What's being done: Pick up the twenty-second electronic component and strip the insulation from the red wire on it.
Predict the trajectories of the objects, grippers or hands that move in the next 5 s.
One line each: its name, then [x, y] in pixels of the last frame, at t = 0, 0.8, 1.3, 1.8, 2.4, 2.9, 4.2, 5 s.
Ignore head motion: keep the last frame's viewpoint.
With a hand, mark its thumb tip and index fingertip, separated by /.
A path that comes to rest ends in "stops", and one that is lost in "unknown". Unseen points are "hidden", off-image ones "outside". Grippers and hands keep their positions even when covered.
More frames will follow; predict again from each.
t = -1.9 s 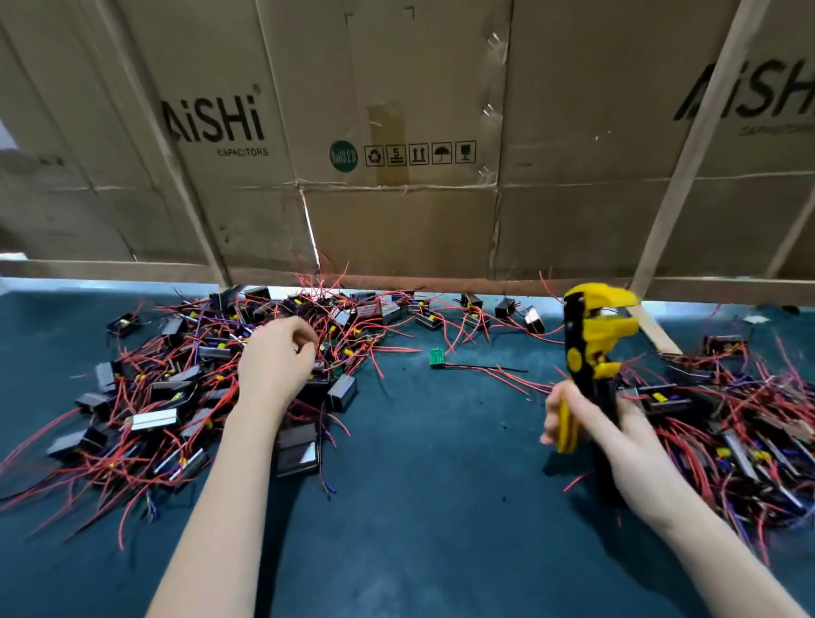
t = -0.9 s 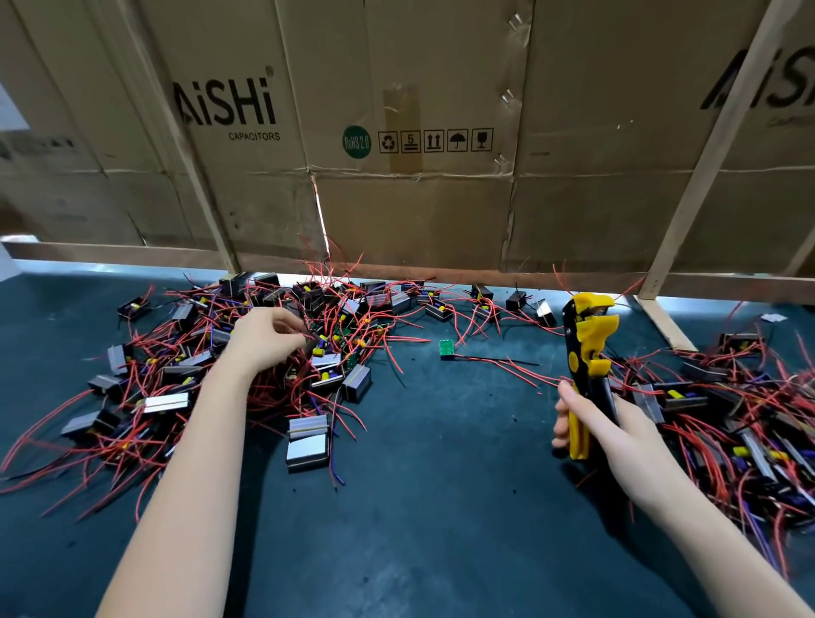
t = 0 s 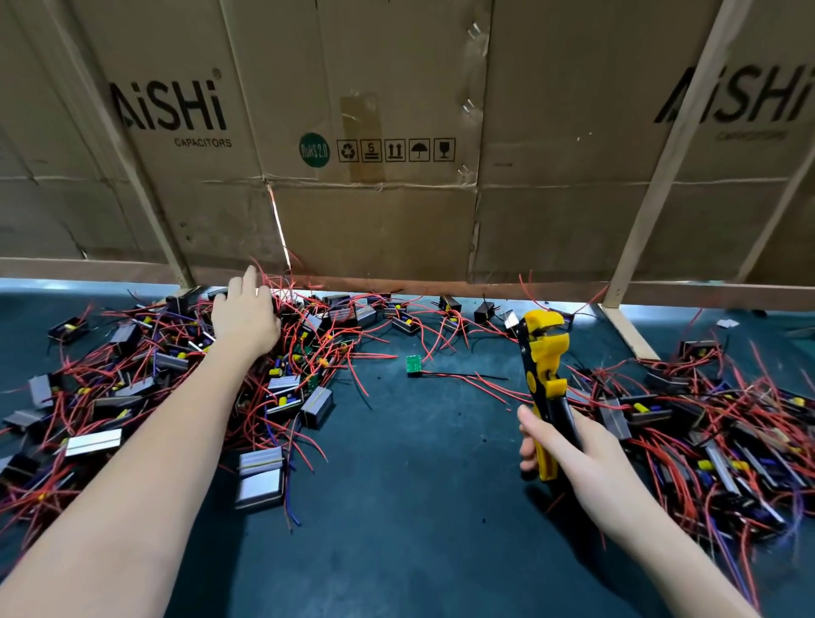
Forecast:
yellow and black wire stripper: [545, 380] [533, 384] [559, 378] [560, 380] [533, 410] [514, 421] stops
small black component with red wires: hidden [380, 282] [462, 493] [433, 495] [437, 486] [455, 476] [444, 485] [449, 482]
left hand: [274, 317]/[256, 296] [404, 321]/[404, 275] [472, 452]/[438, 455] [459, 463]/[455, 461] [442, 465]/[449, 452] [449, 444]/[449, 448] [453, 457]/[451, 458] [453, 453]/[448, 456]
right hand: [525, 421]/[521, 435] [513, 424]/[526, 444] [531, 413]/[539, 432] [535, 415]/[546, 425] [558, 462]/[607, 428] [533, 473]/[578, 437] [533, 471]/[578, 438] [534, 483]/[586, 473]

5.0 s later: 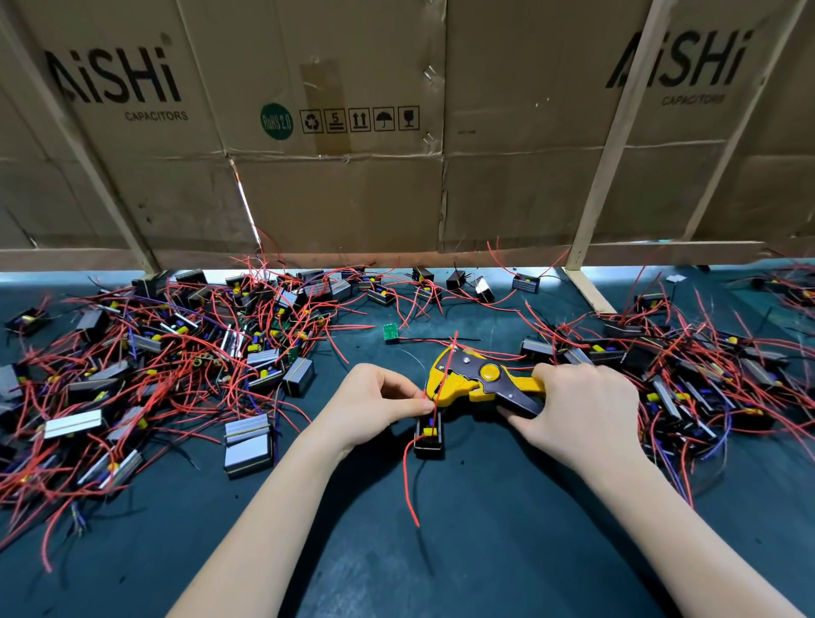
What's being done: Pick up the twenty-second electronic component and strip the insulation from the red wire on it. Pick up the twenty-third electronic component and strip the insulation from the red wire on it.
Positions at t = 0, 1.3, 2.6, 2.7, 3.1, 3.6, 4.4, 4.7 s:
yellow and black wire stripper: [486, 377] [477, 372] [672, 294] [674, 296] [540, 343] [513, 339] [525, 335] [529, 330]
left hand: [432, 407]/[427, 410] [427, 407]/[426, 410] [567, 304]/[561, 252] [542, 308]/[530, 253] [229, 297]/[229, 286] [196, 321]/[161, 330] [425, 414]/[426, 409] [444, 413]/[439, 417]
right hand: [507, 428]/[552, 413] [490, 407]/[530, 375] [627, 299]/[664, 310] [620, 303]/[655, 316] [492, 382]/[485, 378] [482, 366]/[482, 395] [497, 358]/[486, 389] [495, 363]/[514, 382]

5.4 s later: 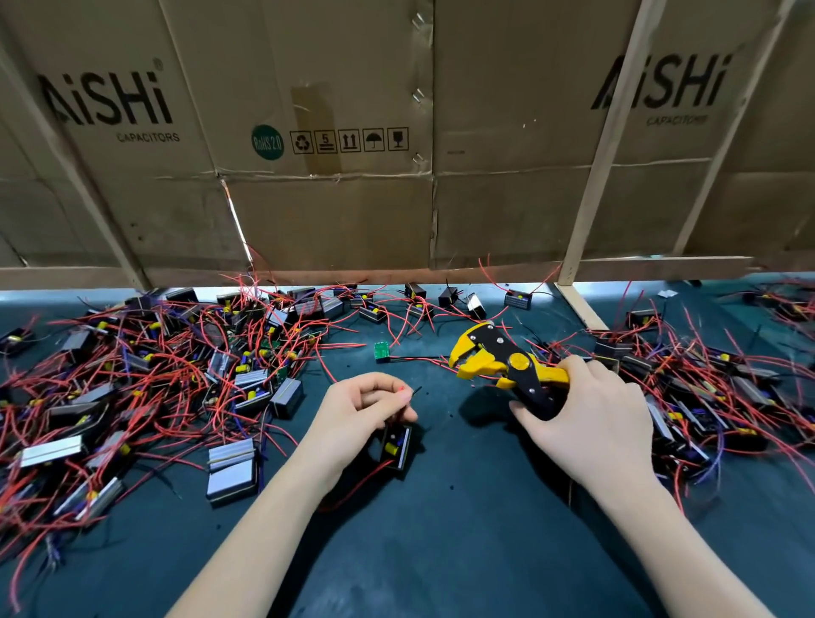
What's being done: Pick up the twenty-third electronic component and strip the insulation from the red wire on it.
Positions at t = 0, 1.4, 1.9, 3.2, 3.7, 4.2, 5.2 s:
yellow and black wire stripper: [514, 364] [483, 380] [492, 371] [486, 381] [484, 383] [495, 365] [499, 360]
small black component with red wires: [396, 447] [398, 440] [401, 438] [407, 453] [409, 457] [408, 462] [605, 373]
left hand: [406, 394]/[408, 399] [414, 399]/[412, 398] [411, 395]/[415, 397] [418, 406]/[414, 410] [420, 410]/[417, 415] [421, 413]/[416, 418] [337, 309]/[349, 287]
right hand: [513, 400]/[562, 384] [480, 419]/[522, 410] [486, 400]/[534, 403] [486, 418]/[523, 374] [489, 422]/[531, 401] [492, 390]/[539, 369] [468, 396]/[486, 409]

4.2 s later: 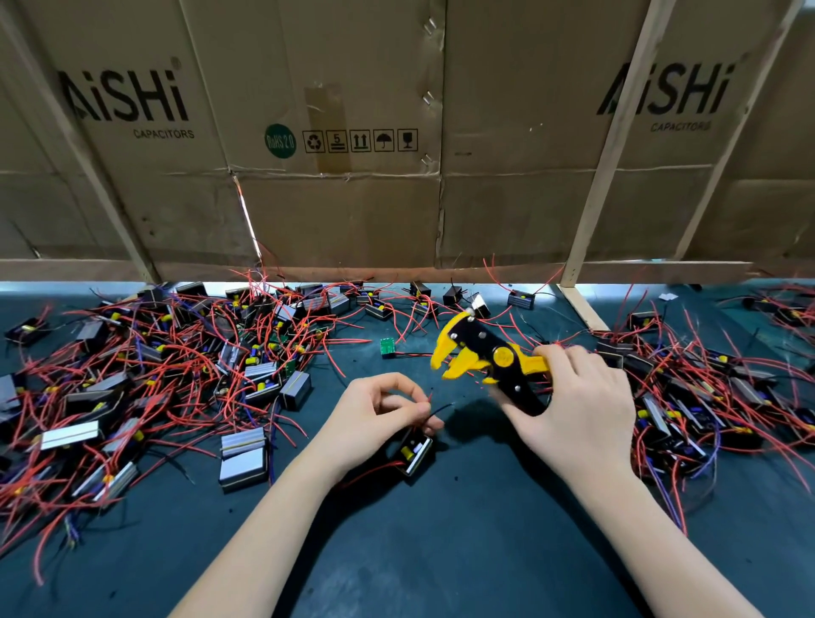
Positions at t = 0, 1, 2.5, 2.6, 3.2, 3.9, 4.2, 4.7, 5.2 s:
yellow and black wire stripper: [499, 361] [505, 354] [520, 353] [519, 352] [517, 349] [516, 351] [517, 350] [496, 358] [512, 351]
small black component with red wires: [413, 454] [606, 369] stops
small black component with red wires: hidden hidden hidden hidden hidden hidden [209, 239] [383, 301] [431, 454]
left hand: [427, 406]/[422, 410] [346, 304]/[358, 283] [164, 338]/[129, 302] [162, 330]/[153, 305] [174, 317]/[175, 311] [228, 326]/[227, 310] [218, 253]/[204, 220] [401, 352]/[397, 302] [408, 398]/[392, 412]
right hand: [497, 385]/[542, 365] [474, 388]/[490, 402] [485, 391]/[487, 403] [485, 389]/[485, 402] [484, 388]/[484, 396] [482, 389]/[484, 395] [483, 391]/[484, 394] [470, 408]/[482, 411] [491, 388]/[524, 381]

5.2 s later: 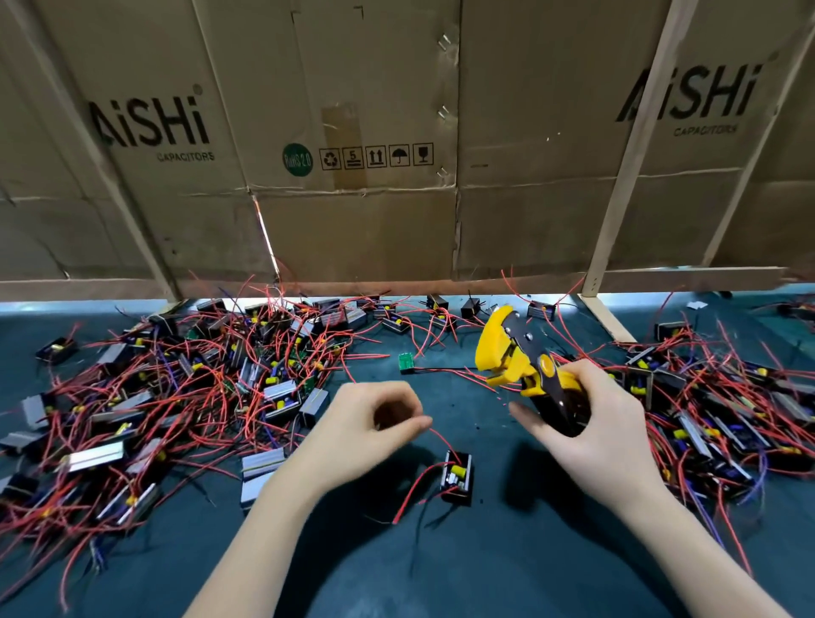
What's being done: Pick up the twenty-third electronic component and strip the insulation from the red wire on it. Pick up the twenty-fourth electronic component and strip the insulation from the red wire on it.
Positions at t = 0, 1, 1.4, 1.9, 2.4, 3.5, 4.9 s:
yellow and black wire stripper: [537, 368] [539, 372] [514, 394] [504, 397] [503, 396] [520, 384] [517, 383]
small black component with red wires: [456, 477] [406, 440] [424, 450] [425, 454] [426, 459] [429, 479] [437, 445]
left hand: [430, 418]/[414, 433] [438, 443]/[440, 440] [445, 427]/[446, 434] [439, 422]/[443, 438] [440, 428]/[441, 443] [460, 460]/[451, 465] [447, 413]/[448, 421]
right hand: [517, 408]/[551, 400] [537, 401]/[583, 385] [527, 435]/[570, 403] [514, 436]/[555, 390] [514, 438]/[562, 405] [528, 417]/[580, 425] [519, 414]/[563, 391]

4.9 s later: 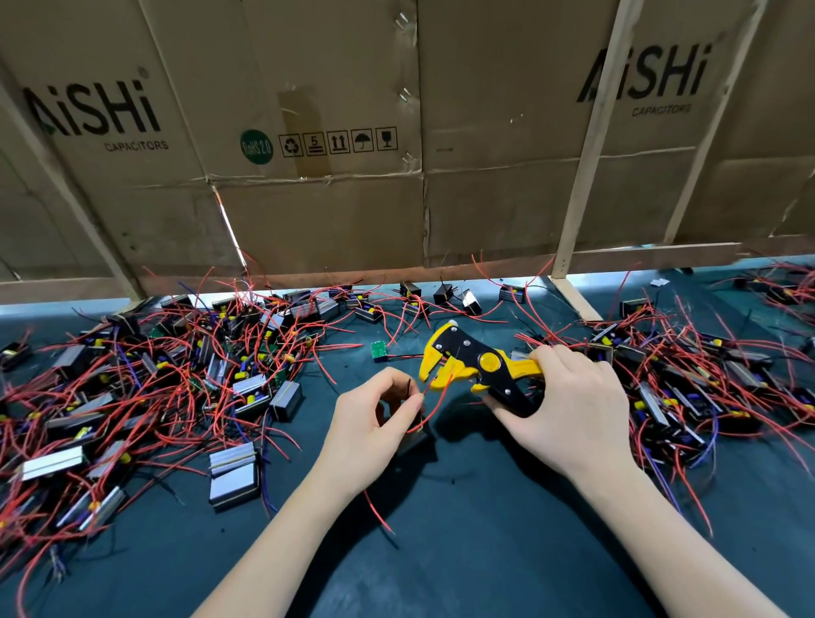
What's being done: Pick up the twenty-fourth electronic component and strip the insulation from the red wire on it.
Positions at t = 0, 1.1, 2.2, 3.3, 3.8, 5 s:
yellow and black wire stripper: [485, 366] [523, 347] [477, 374] stops
small black component with red wires: [407, 431] [397, 430] [402, 437] [433, 463] [422, 460] [399, 459]
left hand: [417, 399]/[417, 406] [414, 398]/[424, 399] [413, 394]/[413, 398] [448, 436]/[433, 430] [431, 404]/[436, 430] [418, 408]/[412, 436]
right hand: [488, 396]/[530, 371] [525, 375]/[578, 362] [486, 410]/[526, 373] [495, 408]/[535, 374] [496, 415]/[531, 374] [492, 418]/[531, 411]

